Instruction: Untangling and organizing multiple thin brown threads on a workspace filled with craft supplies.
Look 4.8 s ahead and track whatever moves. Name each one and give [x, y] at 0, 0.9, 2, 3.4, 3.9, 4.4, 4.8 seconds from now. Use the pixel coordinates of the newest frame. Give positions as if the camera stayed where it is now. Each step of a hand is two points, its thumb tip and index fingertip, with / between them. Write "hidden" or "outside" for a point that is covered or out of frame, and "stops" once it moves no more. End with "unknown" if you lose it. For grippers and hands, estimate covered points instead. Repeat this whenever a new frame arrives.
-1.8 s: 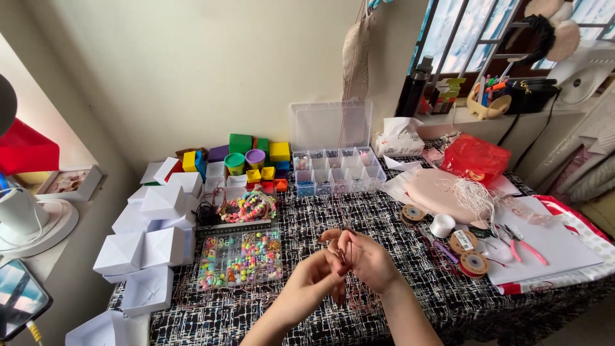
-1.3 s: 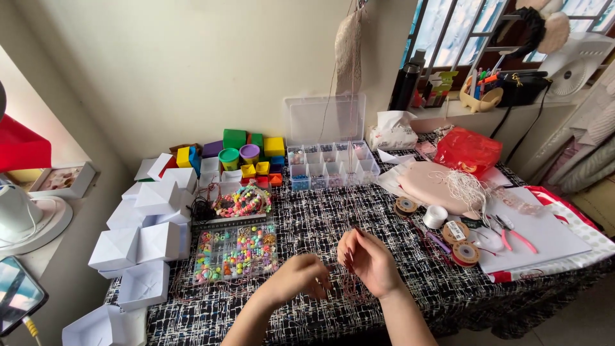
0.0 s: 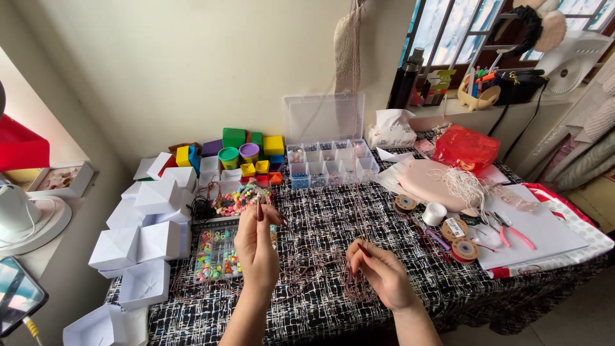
bunch of thin brown threads: [359, 240] [345, 253] [355, 267] [359, 272] [360, 275] [365, 277] [370, 276]
left hand: [261, 216]/[280, 224] [339, 271]/[344, 277] [346, 285]/[348, 288] [296, 198]/[300, 204] [140, 81]/[133, 91] [143, 23]/[134, 20] [136, 27]/[128, 24]
right hand: [365, 256]/[354, 271] [356, 256]/[353, 274] [374, 245]/[363, 262] [443, 225]/[419, 225] [487, 194]/[470, 196] [516, 62]/[496, 65] [511, 46]/[493, 55]

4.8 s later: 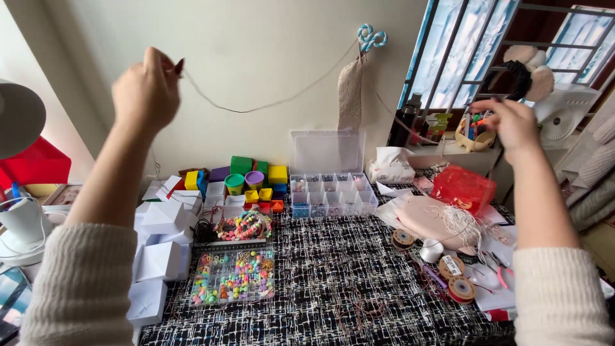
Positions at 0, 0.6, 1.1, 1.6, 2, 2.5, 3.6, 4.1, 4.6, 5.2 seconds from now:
bunch of thin brown threads: [363, 306] [353, 287] [353, 281] [348, 259] [337, 258] [349, 284] [341, 264] [340, 264] [345, 285] [337, 286]
left hand: [171, 70]/[164, 67] [220, 141]/[233, 154] [274, 246]/[284, 266] [322, 235]/[345, 246] [331, 239]/[348, 253] [231, 199]/[247, 210] [330, 262]/[321, 263] [325, 267]/[315, 247] [176, 205]/[178, 193] [286, 268]/[293, 276]
right hand: [493, 99]/[478, 106] [412, 172]/[391, 177] [389, 235]/[375, 236] [356, 260]/[355, 271] [335, 274]/[334, 267] [456, 232]/[464, 222] [357, 246]/[349, 259] [364, 238]/[362, 251] [489, 219]/[481, 220] [362, 265]/[355, 249]

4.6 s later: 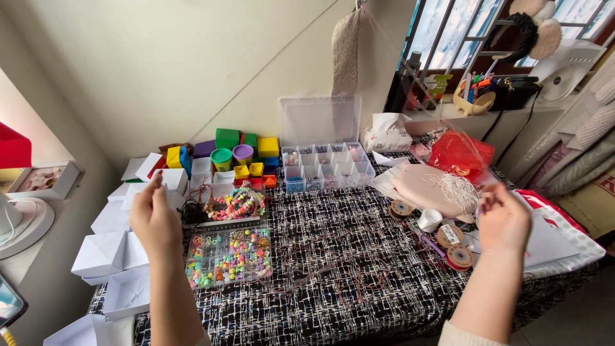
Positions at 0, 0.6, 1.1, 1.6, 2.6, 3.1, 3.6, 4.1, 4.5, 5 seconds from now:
bunch of thin brown threads: [351, 264] [341, 265] [330, 236] [332, 254] [325, 226] [339, 216] [336, 265] [336, 261] [344, 258] [349, 235]
left hand: [158, 189]/[159, 174] [286, 249]/[295, 258] [322, 222]/[329, 223] [221, 187]/[223, 184] [313, 234]/[317, 228] [325, 210]/[330, 195] [221, 177]/[230, 185] [251, 199]/[264, 212] [323, 234]/[340, 237] [332, 232]/[335, 249]
right hand: [499, 189]/[490, 189] [366, 243]/[359, 227] [335, 254]/[329, 236] [454, 206]/[446, 198] [328, 226]/[318, 214] [341, 215]/[333, 219] [436, 196]/[431, 201] [403, 221]/[385, 213] [365, 238]/[356, 217] [346, 240]/[345, 217]

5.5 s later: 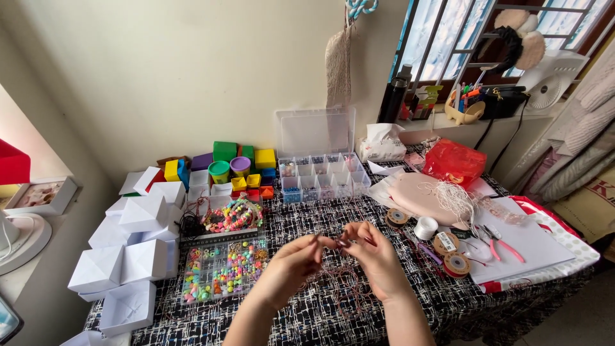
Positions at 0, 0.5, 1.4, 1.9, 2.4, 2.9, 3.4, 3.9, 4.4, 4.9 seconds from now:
bunch of thin brown threads: [338, 261] [334, 275] [335, 252] [326, 268] [331, 275] [334, 254] [323, 262] [331, 257] [331, 244] [337, 243]
left hand: [320, 248]/[333, 248] [202, 196]/[216, 206] [328, 257]/[324, 251] [183, 211]/[184, 203] [270, 243]/[293, 251] [325, 241]/[341, 248] [202, 206]/[201, 198] [304, 249]/[306, 238] [326, 251]/[313, 241] [331, 281]/[329, 265]
right hand: [347, 246]/[360, 241] [493, 206]/[486, 223] [347, 235]/[334, 247] [452, 204]/[434, 210] [384, 234]/[370, 238] [329, 259]/[334, 259] [464, 216]/[466, 196] [353, 255]/[341, 243] [330, 242]/[318, 237] [329, 236]/[319, 236]

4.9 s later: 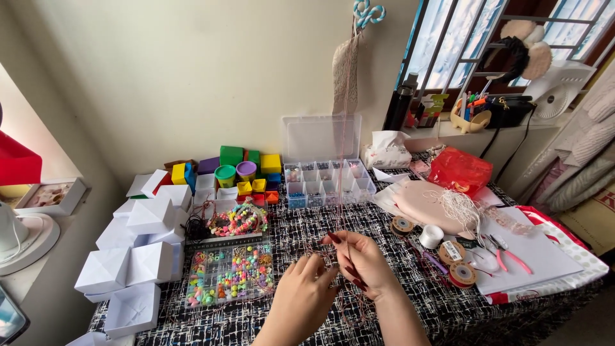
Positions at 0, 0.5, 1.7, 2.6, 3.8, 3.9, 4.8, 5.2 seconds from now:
bunch of thin brown threads: [342, 250] [341, 249] [341, 279] [342, 261] [346, 211] [345, 211] [327, 261] [340, 263]
left hand: [336, 288]/[335, 271] [311, 222]/[315, 209] [238, 192]/[246, 198] [323, 243]/[341, 249] [165, 151]/[182, 151] [169, 149]/[186, 148] [316, 269]/[320, 259] [334, 275]/[333, 264]
right hand: [335, 242]/[324, 242] [351, 237]/[344, 246] [431, 223]/[422, 230] [348, 264]/[359, 262] [519, 171]/[522, 189] [508, 169]/[509, 185] [344, 260]/[333, 253] [334, 256]/[335, 253]

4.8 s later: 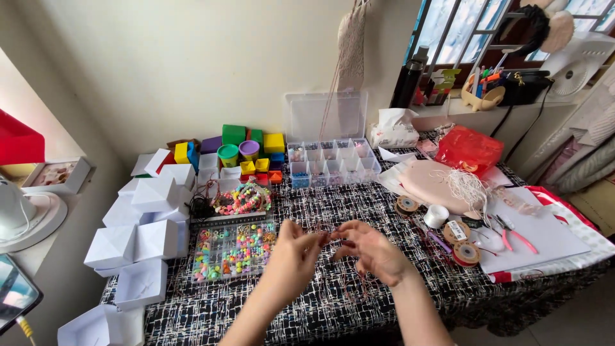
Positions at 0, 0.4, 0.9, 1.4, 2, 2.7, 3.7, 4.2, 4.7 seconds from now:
bunch of thin brown threads: [332, 240] [344, 242] [334, 248] [341, 241] [342, 251] [343, 251] [339, 240] [330, 230] [342, 213]
left hand: [321, 248]/[324, 238] [338, 254]/[338, 243] [252, 212]/[246, 193] [196, 183]/[200, 187] [310, 226]/[319, 224] [304, 219]/[310, 217] [309, 225]/[307, 226] [325, 240]/[320, 228] [340, 183]/[349, 187]
right hand: [348, 239]/[338, 232] [338, 235]/[340, 232] [406, 222]/[401, 224] [490, 204]/[483, 218] [376, 240]/[390, 224] [390, 225]/[386, 227] [399, 228]/[408, 247] [332, 219]/[321, 212] [341, 212]/[332, 217]

